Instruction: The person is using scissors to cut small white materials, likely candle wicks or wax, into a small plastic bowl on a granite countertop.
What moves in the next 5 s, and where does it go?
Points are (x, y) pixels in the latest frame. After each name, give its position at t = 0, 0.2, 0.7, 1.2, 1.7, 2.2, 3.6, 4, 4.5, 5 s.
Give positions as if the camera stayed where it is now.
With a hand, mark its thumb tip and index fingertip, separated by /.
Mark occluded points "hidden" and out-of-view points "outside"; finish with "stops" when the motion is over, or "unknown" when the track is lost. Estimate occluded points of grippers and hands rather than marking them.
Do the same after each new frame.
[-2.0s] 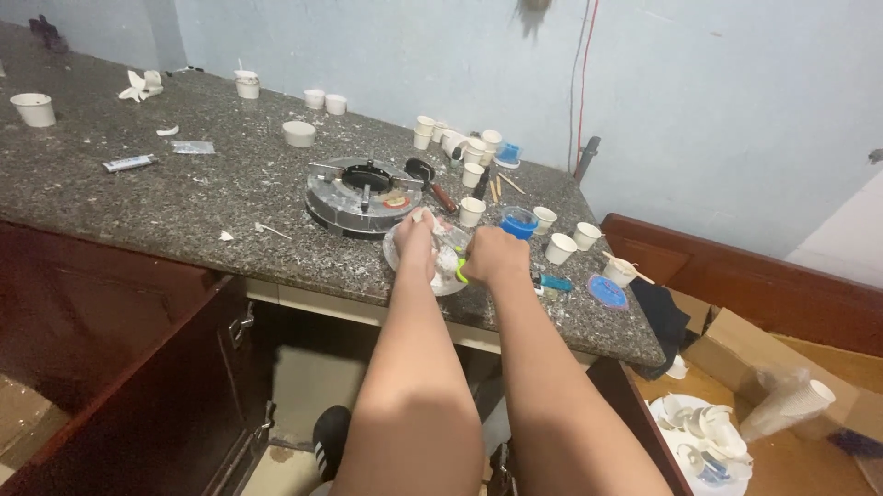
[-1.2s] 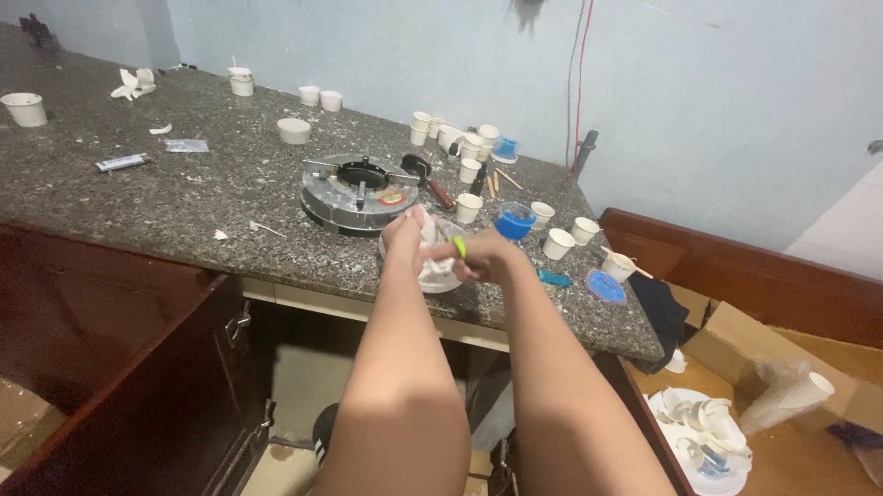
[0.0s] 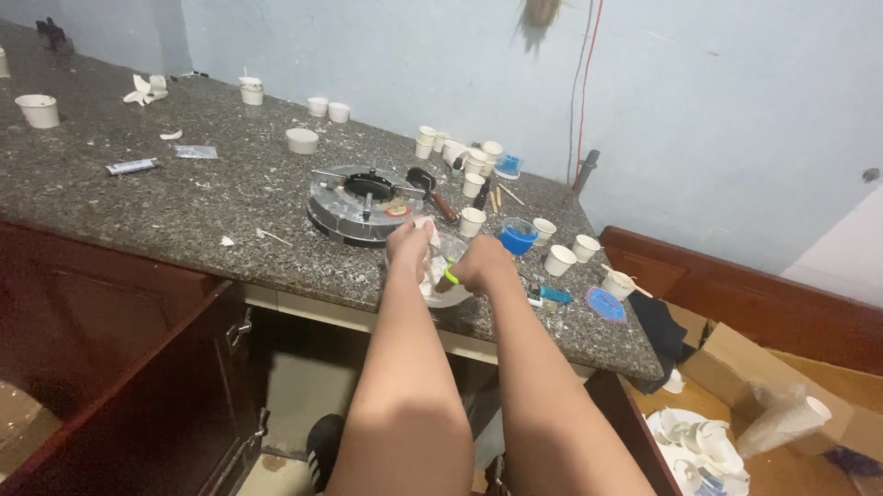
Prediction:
green-handled scissors: (450, 270) (449, 267) (464, 258) (465, 271) (544, 201) (471, 274) (460, 274) stops
white wax chunk: (428, 230) (428, 232) (432, 231) (433, 224) (416, 204) (449, 243) (426, 239) (429, 245) (432, 244) (427, 238)
left hand: (430, 223)/(419, 219) (427, 226)/(417, 219) (429, 224)/(421, 220) (442, 214)/(426, 211) (395, 193)/(409, 188) (446, 228)/(445, 227) (413, 216)/(412, 232) (418, 222)/(414, 228) (429, 219)/(421, 214) (417, 221)/(407, 215)
right hand: (452, 281)/(462, 276) (444, 287)/(461, 286) (442, 268)/(456, 279) (474, 271)/(484, 266) (502, 189)/(491, 194) (474, 283)/(489, 279) (444, 285)/(455, 289) (460, 289)/(472, 286) (474, 280)/(472, 279) (471, 287)/(460, 284)

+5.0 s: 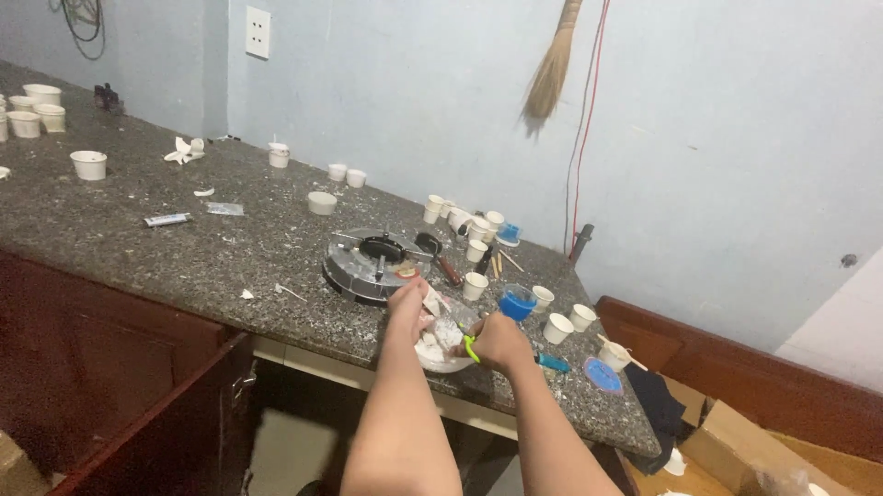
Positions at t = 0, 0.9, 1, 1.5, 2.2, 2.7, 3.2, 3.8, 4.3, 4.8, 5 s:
green-handled scissors: (465, 339) (455, 340) (456, 341) (465, 333) (477, 342) (480, 338) (478, 337) (468, 324) (478, 326) stops
left hand: (423, 285)/(414, 279) (444, 287)/(433, 285) (443, 282)/(440, 289) (413, 274)/(425, 283) (453, 289)/(452, 282) (423, 280)/(421, 283) (435, 281)/(436, 293) (458, 280)/(459, 288) (458, 284)/(455, 296) (453, 265)/(467, 289) (461, 287)/(457, 306)
right hand: (473, 353)/(462, 349) (464, 342)/(463, 343) (456, 347)/(450, 348) (475, 342)/(471, 342) (488, 357)/(482, 349) (495, 346)/(485, 338) (482, 353)/(487, 332) (466, 335)/(473, 320) (472, 335)/(475, 320) (475, 330)/(476, 318) (478, 330)/(475, 319)

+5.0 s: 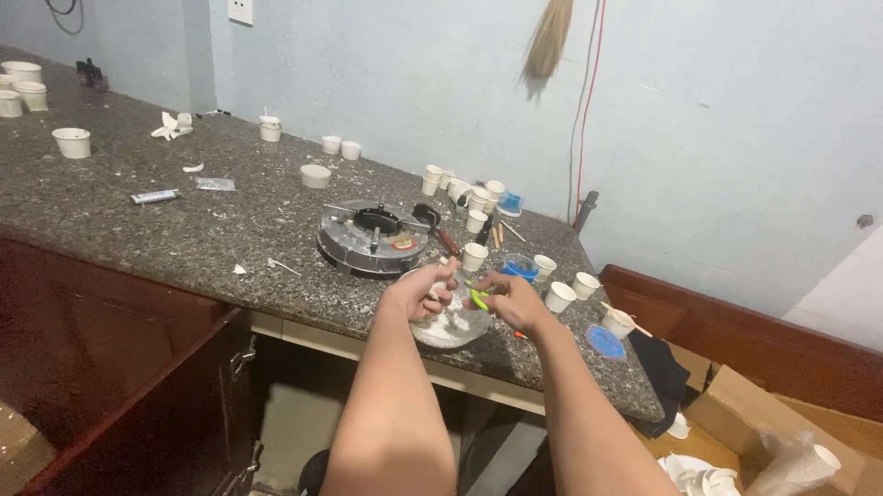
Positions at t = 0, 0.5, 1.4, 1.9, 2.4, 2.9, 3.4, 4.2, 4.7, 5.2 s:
green-handled scissors: (475, 295) (478, 294) (478, 295) (479, 296) (469, 297) (476, 297) (481, 299) (477, 297) (462, 308) (472, 299)
white wax chunk: (441, 282) (437, 277) (441, 267) (441, 264) (435, 259) (450, 263) (451, 265) (450, 263) (441, 272) (443, 277)
left hand: (457, 257)/(454, 276) (450, 258)/(447, 282) (458, 263)/(451, 270) (459, 261)/(448, 262) (457, 252)/(427, 255) (470, 255)/(454, 264) (467, 264)/(458, 264) (466, 258)/(452, 260) (458, 271)/(436, 269) (433, 241)/(448, 264)
right hand: (474, 299)/(471, 288) (481, 309)/(474, 293) (479, 305)/(472, 289) (479, 308)/(473, 291) (469, 309)/(466, 295) (472, 301)/(475, 296) (479, 307)/(479, 294) (483, 310)/(477, 298) (473, 314)/(468, 307) (473, 303)/(476, 302)

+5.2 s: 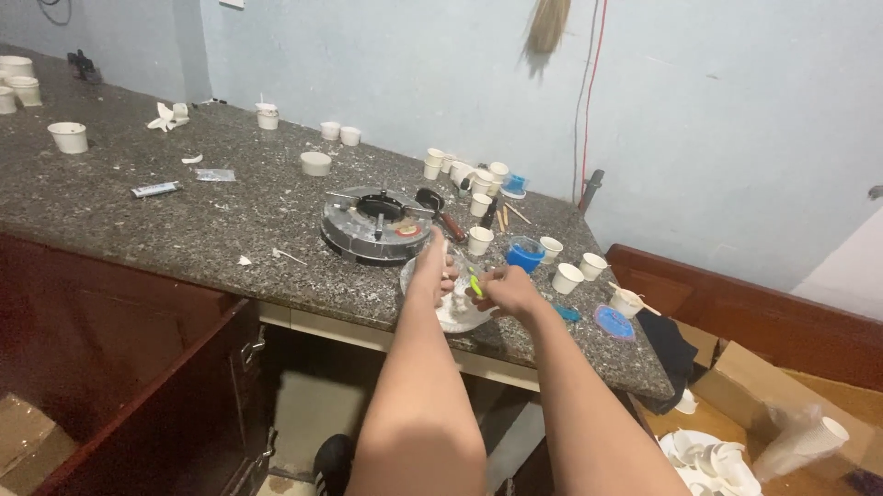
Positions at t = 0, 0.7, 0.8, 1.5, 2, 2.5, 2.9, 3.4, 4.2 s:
green-handled scissors: (473, 282) (476, 280) (478, 281) (477, 278) (478, 266) (530, 219) (653, 96) (639, 119) (479, 258)
white wax chunk: (444, 262) (449, 243) (452, 243) (455, 240) (449, 229) (441, 236) (432, 233) (432, 233) (448, 244)
left hand: (432, 225)/(448, 248) (465, 234)/(458, 246) (470, 239)/(463, 250) (467, 236)/(452, 243) (463, 219)/(440, 226) (461, 224)/(452, 234) (453, 223)/(445, 237) (452, 222)/(445, 237) (412, 213)/(454, 240)
right hand: (475, 286)/(478, 285) (479, 290)/(473, 268) (481, 290)/(474, 268) (469, 290)/(471, 269) (476, 270)/(483, 246) (514, 211)/(525, 206) (660, 87)/(633, 84) (648, 108)/(620, 108) (475, 268)/(478, 252)

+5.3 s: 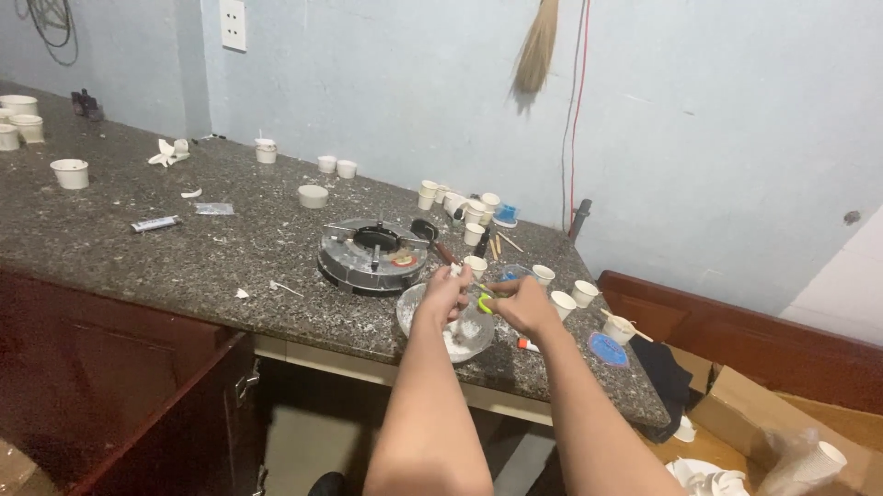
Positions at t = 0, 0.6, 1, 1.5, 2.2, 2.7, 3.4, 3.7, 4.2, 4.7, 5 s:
white wax chunk: (455, 273) (445, 280) (447, 282) (447, 287) (445, 281) (436, 282) (447, 278) (450, 277) (446, 279) stops
left hand: (469, 264)/(458, 269) (456, 279)/(435, 288) (419, 255)/(457, 276) (430, 256)/(447, 283) (459, 269)/(453, 286) (456, 271)/(448, 290) (465, 275)/(453, 282) (468, 270)/(441, 277) (467, 273)/(442, 280) (470, 278)/(435, 288) (475, 277)/(451, 289)
right hand: (479, 302)/(483, 288) (471, 318)/(483, 296) (476, 300)/(487, 286) (469, 305)/(477, 294) (473, 311)/(477, 299) (460, 313)/(475, 297) (470, 307)/(476, 295) (472, 313)/(476, 296) stops

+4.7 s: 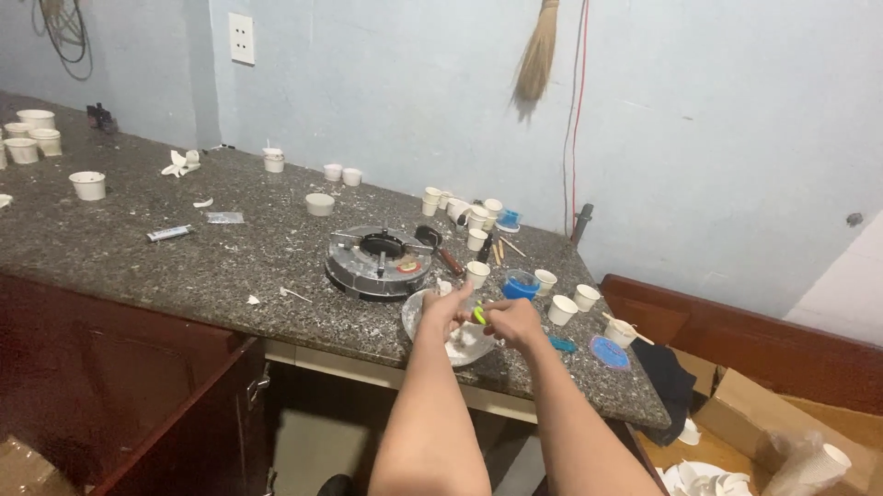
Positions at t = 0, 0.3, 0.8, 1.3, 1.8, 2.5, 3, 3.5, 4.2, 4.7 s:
left hand: (475, 283)/(440, 293) (479, 283)/(456, 295) (428, 258)/(459, 291) (472, 286)/(469, 297) (477, 283)/(458, 288) (479, 279)/(457, 291) (480, 288)/(462, 292) (479, 283)/(461, 282) (464, 265)/(448, 284) (429, 256)/(461, 286)
right hand: (484, 320)/(481, 308) (480, 322)/(490, 306) (466, 314)/(484, 299) (466, 311)/(482, 303) (471, 314)/(485, 299) (474, 305)/(488, 293) (481, 314)/(489, 302) (478, 304)/(488, 298) (485, 305)/(498, 294) (467, 308)/(476, 300)

